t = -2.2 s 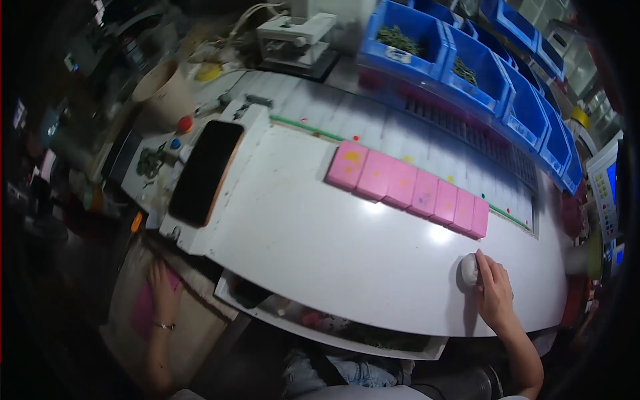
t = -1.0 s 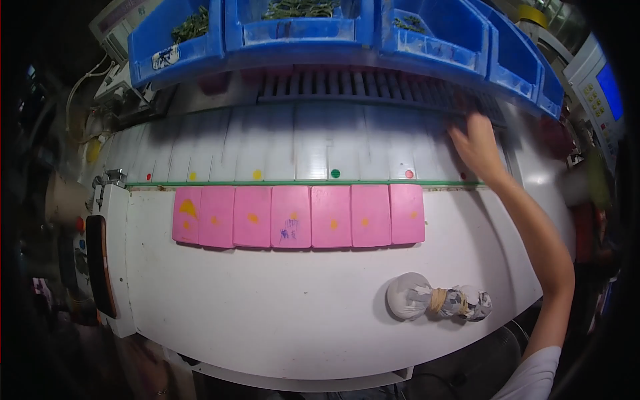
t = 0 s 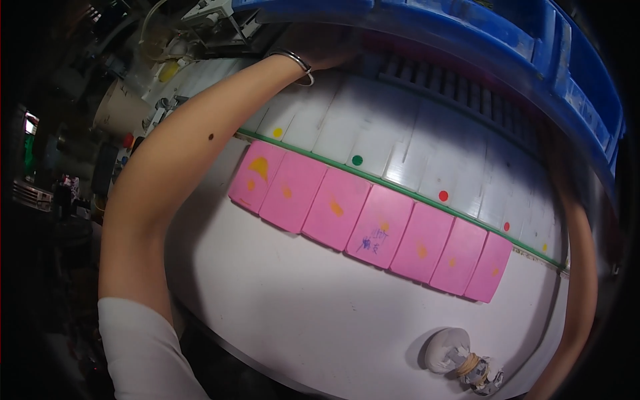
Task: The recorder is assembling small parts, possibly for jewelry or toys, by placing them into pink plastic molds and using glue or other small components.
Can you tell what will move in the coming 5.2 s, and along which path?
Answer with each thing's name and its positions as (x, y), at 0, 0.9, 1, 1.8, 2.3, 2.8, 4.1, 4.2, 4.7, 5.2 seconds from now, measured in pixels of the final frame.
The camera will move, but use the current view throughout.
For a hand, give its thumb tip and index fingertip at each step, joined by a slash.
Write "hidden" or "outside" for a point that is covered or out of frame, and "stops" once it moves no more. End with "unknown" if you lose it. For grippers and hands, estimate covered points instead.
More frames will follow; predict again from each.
row of pink molds with two blue dots: (450, 62) hidden hidden (502, 130) (514, 141) (230, 295) (175, 323) (176, 322) (169, 327) (169, 327)
left hand: (356, 48)/(348, 30) (456, 84)/(454, 59) (452, 88)/(454, 62) (467, 114)/(471, 81) (478, 139)/(481, 84) (198, 329)/(152, 269) (183, 351)/(157, 330) (183, 352)/(158, 332) (180, 352)/(157, 334) (189, 354)/(164, 335)
right hand: (541, 126)/(543, 113) (551, 138)/(558, 124) (551, 141)/(557, 128) (548, 160)/(547, 144) (554, 193)/(555, 162) (389, 327)/(360, 253) (184, 294)/(171, 286) (229, 197)/(214, 187) (322, 45)/(336, 25) (305, 61)/(304, 31)

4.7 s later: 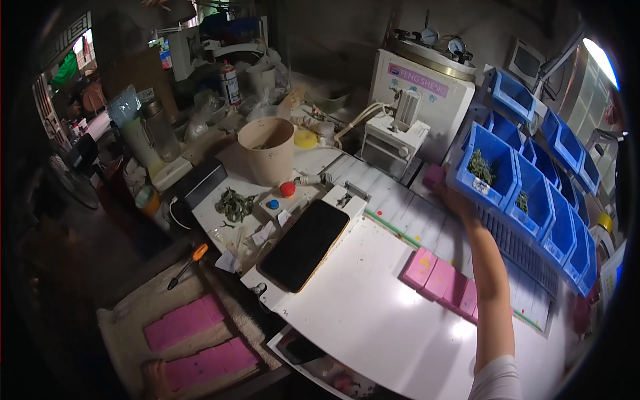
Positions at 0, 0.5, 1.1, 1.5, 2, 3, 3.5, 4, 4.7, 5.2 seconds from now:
row of six pink molds with circled numbers: (184, 322) (184, 322) (184, 322) (184, 322) (184, 322) (184, 322) (194, 315) (245, 364) (436, 340) (438, 330)
pair of pink molds: (436, 179) (429, 185) (343, 345) (357, 357) (142, 350) (135, 344) (137, 339) stops
left hand: (182, 385)/(159, 359) (190, 390)/(165, 362) (343, 373)/(327, 329) (382, 362)/(366, 321) (159, 355)/(137, 333) (179, 340)/(154, 309) (187, 338)/(168, 308) (216, 378)/(193, 341) (396, 341)/(414, 292) outside/(414, 384)
right hand: (436, 186)/(445, 174) (421, 192)/(426, 170) (357, 352)/(363, 301) (439, 368)/(439, 350) (390, 391)/(393, 372) (240, 347)/(224, 317) (221, 319)/(209, 295) (304, 376)/(287, 342) (452, 371)/(479, 340) (455, 371)/(485, 339)

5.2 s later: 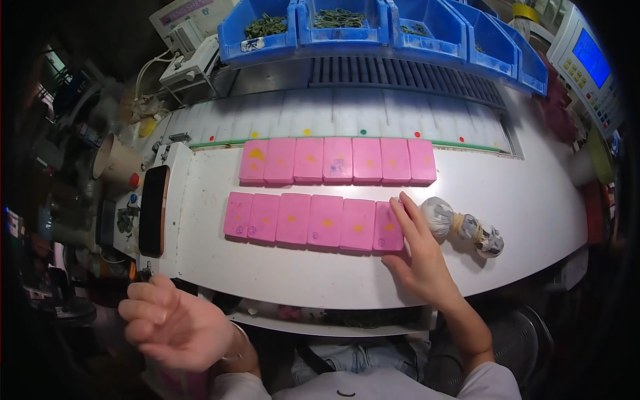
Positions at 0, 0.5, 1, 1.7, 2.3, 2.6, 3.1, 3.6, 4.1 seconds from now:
pink mold with yellow mark: (422, 161) (421, 168) (390, 250) (398, 275) (393, 263) (390, 278) (384, 287) (377, 292) (357, 295)
small blue and pink mold insert: hidden hidden hidden hidden (384, 257) (389, 279) (384, 290) (374, 293) (395, 279)
left hand: (155, 342)/(153, 313) (388, 256)/(393, 243) (380, 230)/(408, 238) (387, 246)/(404, 246) (360, 227)/(404, 234) (370, 249)/(392, 279) (364, 262)/(372, 287) (357, 269)/(361, 290) (346, 261)/(370, 271)
right hand: (386, 258)/(392, 205) (431, 187)/(418, 144) (462, 223)/(477, 159) (397, 300)/(412, 245) (405, 318)/(408, 303) (400, 271)/(404, 252) (386, 291)/(393, 278) (392, 296)/(396, 289) (404, 278)/(410, 267)

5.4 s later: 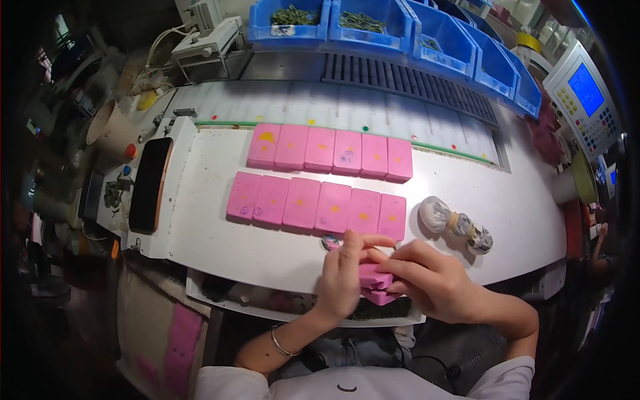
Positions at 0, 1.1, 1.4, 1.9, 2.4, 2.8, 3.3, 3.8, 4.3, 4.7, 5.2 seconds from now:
tied white cloth powder pouch: (454, 223) (428, 260) (425, 268) (436, 240) (455, 245) (455, 245) (446, 270) (471, 247) stops
pink mold with yellow mark: (376, 281) (393, 277) (384, 282) (380, 284) (399, 300) (408, 270) (412, 267) (408, 263) (404, 261) (406, 256) (409, 258)
small blue and pink mold insert: (331, 243) (331, 243) (331, 243) (331, 243) (363, 250) (419, 264) (418, 264) (418, 264) (392, 273) hidden hidden
left hand: (352, 228)/(386, 240) (390, 296)/(377, 233) (397, 297)/(386, 236) (391, 292)/(406, 265) (388, 299)/(396, 272) (389, 294)/(396, 266) (390, 294)/(380, 242) (389, 295)/(376, 234) (391, 293)/(401, 252) (405, 289)/(386, 247) (407, 284)/(384, 251)
right hand: (388, 291)/(379, 268) (426, 280)/(409, 258) (417, 290)/(401, 272) (432, 249)/(419, 229) (365, 256)/(380, 245) (437, 277)/(438, 255) (434, 287)/(420, 263) (431, 274)/(427, 258) (409, 276)/(402, 267) (416, 284)/(418, 251) (393, 294)/(408, 253)

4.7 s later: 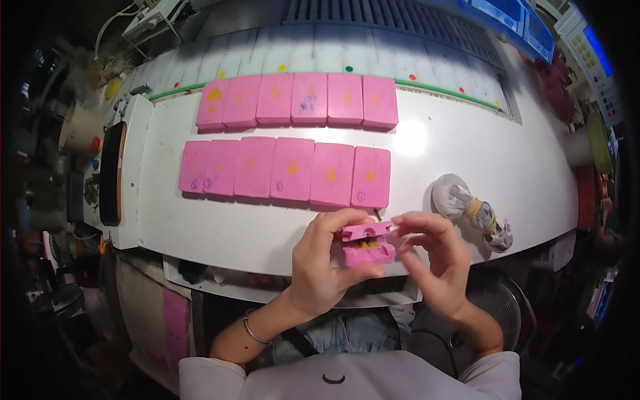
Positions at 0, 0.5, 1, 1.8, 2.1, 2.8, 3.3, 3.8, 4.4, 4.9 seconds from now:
pink mold with yellow mark: (367, 244) (376, 243) (386, 242) (178, 104) (155, 51) (134, 44) (134, 44) hidden hidden hidden
pink mold with yellow mark: (379, 101) (379, 101) (379, 101) (379, 101) (382, 111) (402, 168) (372, 241) (365, 244) (354, 250) (354, 252)
small blue and pink mold insert: hidden hidden hidden hidden hidden hidden (377, 225) (372, 239) (357, 242) (364, 246)
left hand: (385, 274)/(361, 216) (387, 267)/(362, 219) (381, 262)/(359, 215) (240, 104)/(265, 118) (167, 60)/(158, 66) (386, 163)/(412, 193) (352, 182)/(393, 218) (354, 200)/(368, 244) (336, 206)/(355, 254) (347, 207)/(362, 255)
right hand: (404, 261)/(405, 219) (378, 271)/(393, 220) (378, 253)/(388, 220) (398, 145)/(392, 94) (397, 140)/(378, 89) (375, 233)/(414, 153) (398, 213)/(396, 183) (381, 221)/(389, 200) (405, 227)/(405, 221) (378, 234)/(379, 225)

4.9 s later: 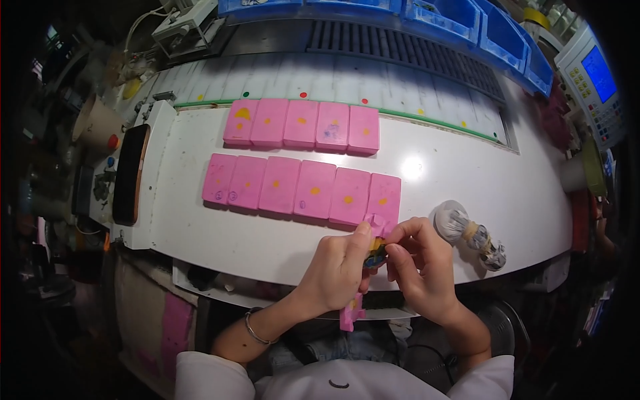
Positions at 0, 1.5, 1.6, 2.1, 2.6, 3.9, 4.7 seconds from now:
tied white cloth powder pouch: (470, 232) (470, 232) (470, 232) (438, 227) (432, 227) (442, 246) (442, 246)
pink mold with yellow mark: (366, 264) (329, 275) (355, 253) (380, 259) (303, 250) (297, 260) (331, 268)
small blue and pink mold insert: (374, 260) (339, 219) (339, 219) (339, 219) (339, 219) (363, 247) (333, 294)
left hand: (362, 224)/(372, 268) (283, 197)/(335, 203) (315, 186)/(372, 204) (366, 202)/(404, 231) (270, 207)/(321, 217) (264, 233)/(309, 228) (297, 227)/(351, 234)
right hand: (387, 249)/(389, 241) (363, 302)/(350, 299) (402, 255)/(376, 234) (448, 267)/(436, 229) (454, 259)/(434, 225) (373, 258)/(376, 249) (367, 308)/(358, 295)

